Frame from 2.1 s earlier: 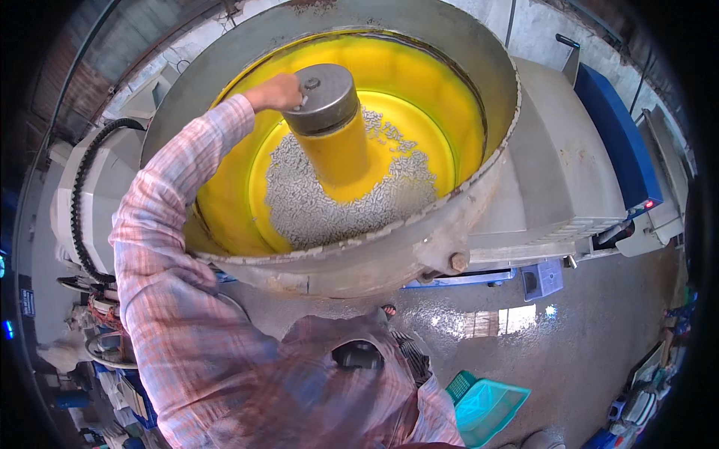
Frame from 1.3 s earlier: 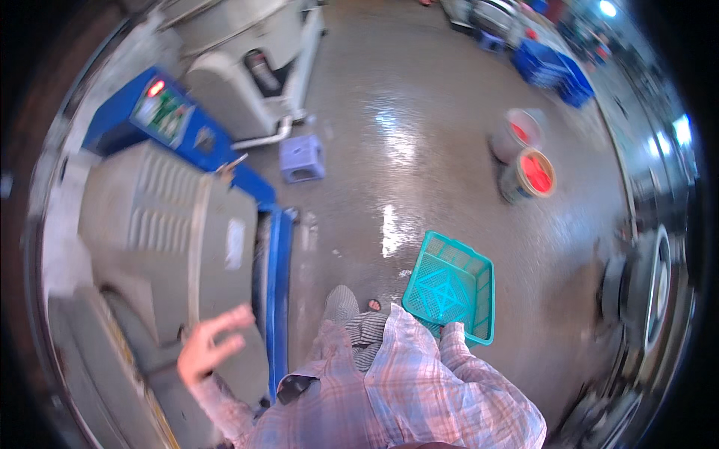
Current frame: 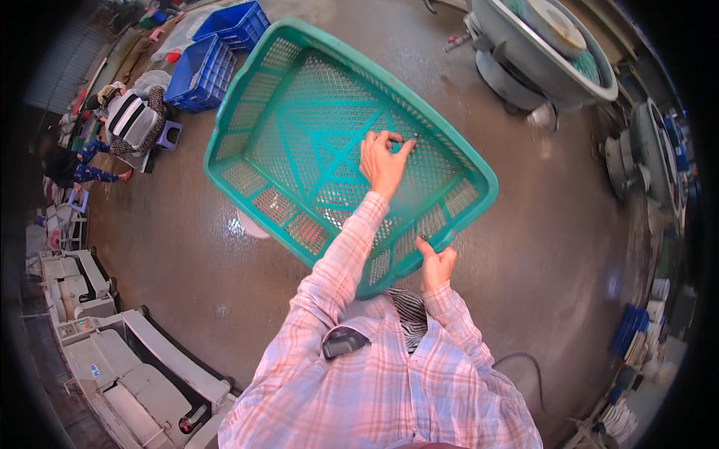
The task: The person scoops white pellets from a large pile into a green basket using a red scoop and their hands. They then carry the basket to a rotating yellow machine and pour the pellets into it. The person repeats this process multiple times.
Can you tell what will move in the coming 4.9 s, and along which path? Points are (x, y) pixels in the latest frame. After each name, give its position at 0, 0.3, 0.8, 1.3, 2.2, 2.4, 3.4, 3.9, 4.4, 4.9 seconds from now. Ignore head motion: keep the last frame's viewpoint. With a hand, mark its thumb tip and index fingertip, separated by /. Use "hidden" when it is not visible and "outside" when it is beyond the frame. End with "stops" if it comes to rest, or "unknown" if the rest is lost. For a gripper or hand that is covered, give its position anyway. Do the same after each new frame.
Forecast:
green plastic basket: (343, 155) (356, 101) (348, 31) outside outside outside outside (190, 26) (183, 33) (182, 56)
red plastic scoop: hidden (172, 59) (172, 59) (172, 59) (172, 59) (172, 59) (172, 59) (172, 59) (173, 65) (162, 74)
left hand: (411, 149)/(397, 149) (413, 63)/(399, 68) outside outside (285, 24)/(287, 29) (258, 2)/(257, 5) outside (198, 15)/(197, 17) (174, 67)/(174, 70) (171, 73)/(170, 77)
right hand: (417, 244)/(420, 250) (425, 132)/(429, 138) (407, 15)/(408, 18) outside outside outside outside (198, 8)/(199, 9) (193, 15)/(193, 17) (186, 31)/(188, 32)

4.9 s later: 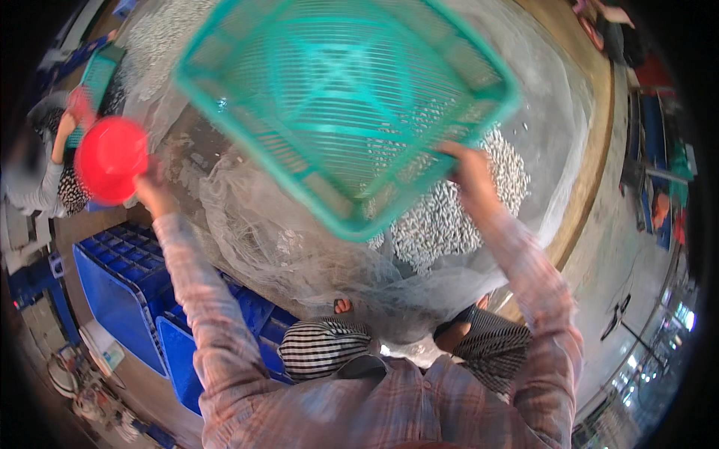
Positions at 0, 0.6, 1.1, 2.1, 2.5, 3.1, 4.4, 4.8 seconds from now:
green plastic basket: (346, 90) (219, 135) stops
red plastic scoop: (112, 159) (248, 143) (359, 130) (359, 130) (390, 137) (513, 122) (499, 180) (503, 135)
white mesh net: (399, 213) (399, 213) (423, 225) (437, 216) stops
left hand: (143, 169)/(147, 156) (245, 201)/(257, 193) (379, 207)/(382, 191) (408, 236)/(392, 213) (378, 173)/(371, 156) (449, 123)/(441, 110) (495, 167)/(477, 147) (396, 147)/(398, 136)
right hand: (443, 147)/(440, 146) (356, 193)/(358, 167) (447, 303)/(441, 290) (502, 235)/(501, 222) (504, 172)/(514, 147) (529, 144)/(523, 133) (501, 203)/(514, 172) (499, 158)/(498, 145)

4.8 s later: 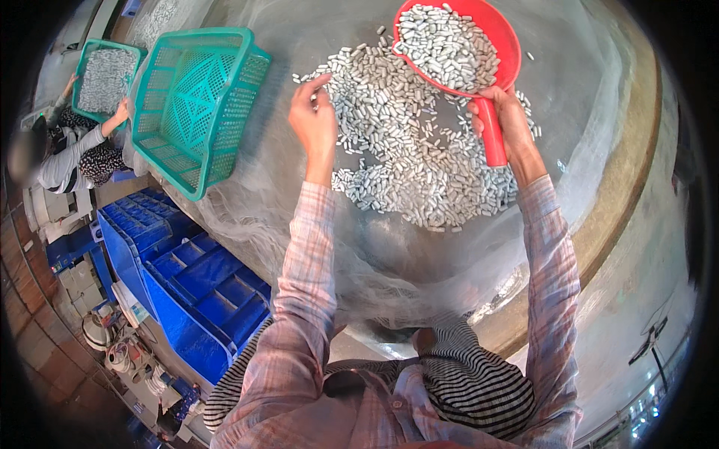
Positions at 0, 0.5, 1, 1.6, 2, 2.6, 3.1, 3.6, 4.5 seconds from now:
white mesh net: (410, 174) (410, 174) (410, 174) (428, 186) (410, 182) (417, 187) stops
handful of white pellets: hidden hidden hidden hidden hidden hidden (410, 161) (454, 33) hidden
left hand: (326, 89)/(330, 76) (429, 143)/(423, 127) (413, 148)/(409, 128) (423, 275)/(434, 265) (408, 346)/(427, 334) (355, 128)/(339, 115) (388, 140)/(389, 129) outside (393, 126)/(395, 117)
right hand: (482, 92)/(485, 78) (507, 155)/(503, 141) (498, 163)/(517, 140) (523, 213)/(531, 204) (545, 225)/(550, 218) (424, 103)/(430, 82) (419, 137)/(415, 127) outside (405, 125)/(399, 114)

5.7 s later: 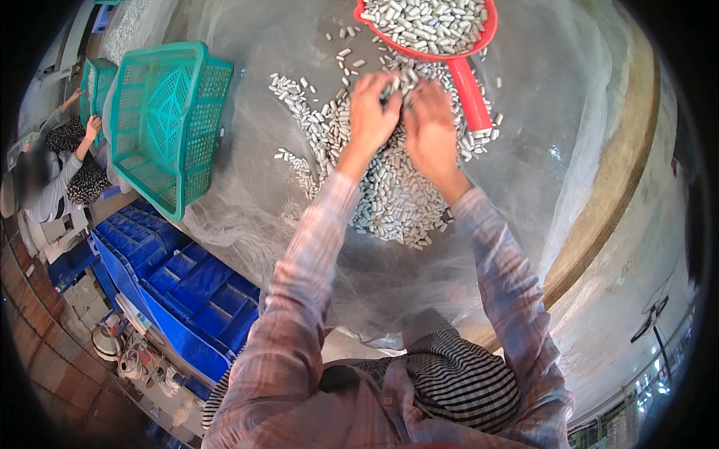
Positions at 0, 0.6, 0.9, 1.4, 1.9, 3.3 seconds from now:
red plastic scoop: (427, 20) (427, 20) (432, 10) (455, 9) (483, 16) (485, 16)
left hand: (389, 87)/(385, 72) (340, 69)/(336, 51) (364, 28)/(360, 15) (423, 78)/(421, 67) (470, 65)/(472, 48) (309, 149)/(308, 134)
right hand: (414, 104)/(415, 90) (429, 135)/(437, 108) (482, 51)/(465, 47) (524, 42)/(504, 39) (542, 17)/(522, 15) (411, 103)/(398, 78)

